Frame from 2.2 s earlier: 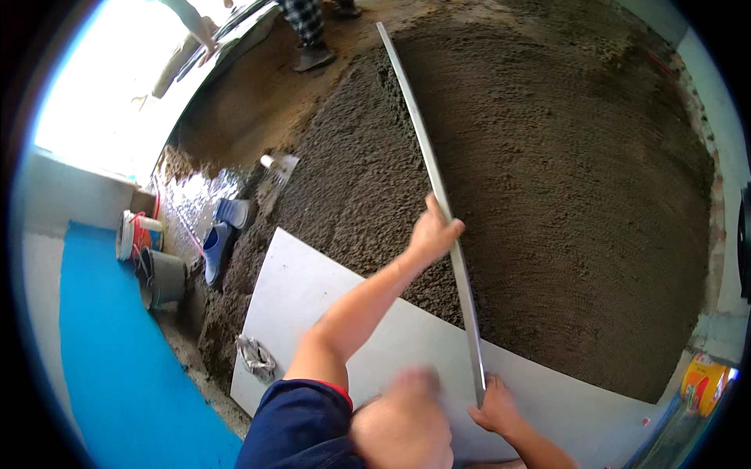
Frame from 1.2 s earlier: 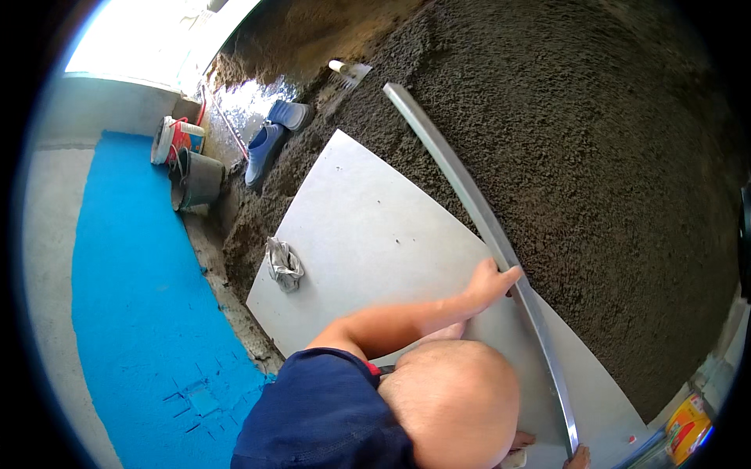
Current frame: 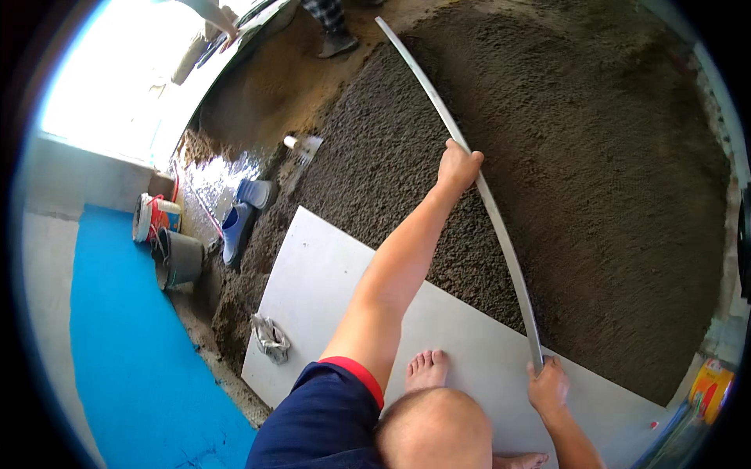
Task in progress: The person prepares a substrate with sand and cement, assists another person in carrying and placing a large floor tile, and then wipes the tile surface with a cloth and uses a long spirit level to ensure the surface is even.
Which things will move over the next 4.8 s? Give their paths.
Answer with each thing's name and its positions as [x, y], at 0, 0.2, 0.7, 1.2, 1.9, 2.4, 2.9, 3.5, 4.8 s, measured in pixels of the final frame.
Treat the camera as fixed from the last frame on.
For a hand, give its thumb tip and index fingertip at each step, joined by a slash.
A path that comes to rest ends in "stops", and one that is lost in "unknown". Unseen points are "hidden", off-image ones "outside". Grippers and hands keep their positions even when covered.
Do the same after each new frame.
long aluminum straightedge: [482, 188] [461, 202] [479, 174] [506, 182] [645, 279] [638, 290] [528, 175] [458, 217] [660, 130]
left hand: [477, 153]/[455, 149] [496, 236]/[472, 227] [497, 198]/[477, 182] [524, 220]/[501, 193] [614, 342]/[622, 304] [611, 342]/[623, 301] [534, 227]/[515, 183] [490, 270]/[453, 244] [571, 254]/[563, 161]
right hand: [532, 368]/[544, 364] [547, 425]/[557, 415] [530, 386]/[542, 370] [515, 404]/[530, 390] [464, 442]/[490, 442] [467, 439]/[487, 441] [473, 406]/[494, 394] [532, 432]/[547, 410] [609, 361]/[631, 330]

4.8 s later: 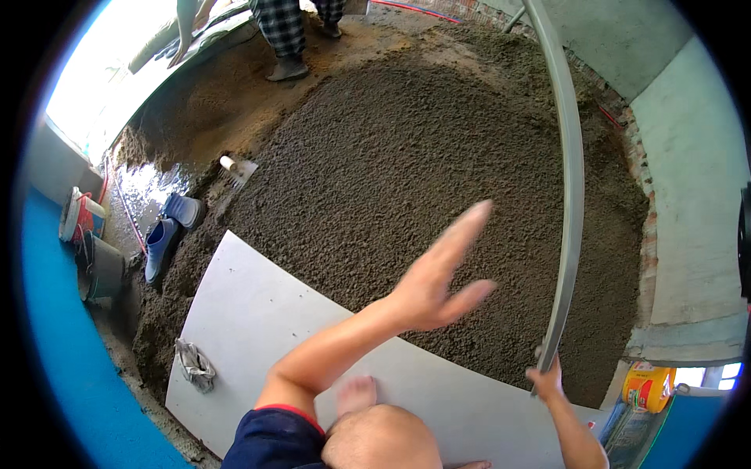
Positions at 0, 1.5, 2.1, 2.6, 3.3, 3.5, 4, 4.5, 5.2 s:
long aluminum straightedge: [573, 176] [561, 134] [553, 187] [553, 198] [587, 260] [580, 258] [572, 238] [543, 203] [527, 224]
gray-white cloth: [195, 365] [195, 365] [195, 365] [195, 365] [206, 360] [227, 362] [454, 238] [506, 326] [494, 195]
left hand: [486, 283]/[483, 208] [344, 212]/[312, 192] [454, 312]/[448, 283] [524, 297]/[519, 294] [209, 358]/[191, 355] [232, 361]/[217, 352] [447, 236]/[431, 204] [506, 324]/[498, 303] [493, 181]/[495, 188]
right hand: [529, 374]/[546, 346] [576, 229]/[571, 223] [549, 326]/[531, 304] [548, 280]/[537, 296] [592, 276]/[586, 276] [582, 287]/[571, 288] [575, 277]/[565, 287] [543, 259]/[540, 278] [552, 287]/[552, 297]

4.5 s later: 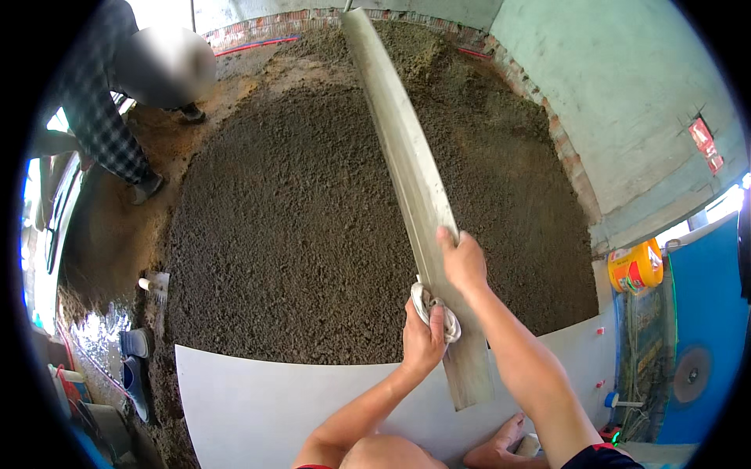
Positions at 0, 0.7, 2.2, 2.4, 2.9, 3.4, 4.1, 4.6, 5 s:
long aluminum straightedge: [415, 176] [407, 205] [414, 197] [406, 188] [374, 265] [403, 230] [473, 216] [467, 205] [412, 214]
gray-white cloth: [434, 312] [345, 205] [338, 203] [364, 208] [190, 220] [293, 228] [158, 211] [198, 398] [217, 391]
left hand: [438, 307]/[422, 291] [350, 187]/[357, 190] [337, 181]/[356, 191] [365, 191]/[371, 191] [191, 206]/[199, 202] [300, 214]/[316, 212] [163, 206]/[145, 191] [209, 402]/[192, 401] [249, 368]/[216, 368]
right hand: [442, 228]/[452, 244] [461, 251]/[471, 257] [513, 251]/[530, 249] [485, 229]/[508, 235] [554, 341]/[565, 328] [532, 291]/[553, 292] [616, 306]/[621, 305] [582, 316]/[590, 309] [438, 365]/[443, 355]

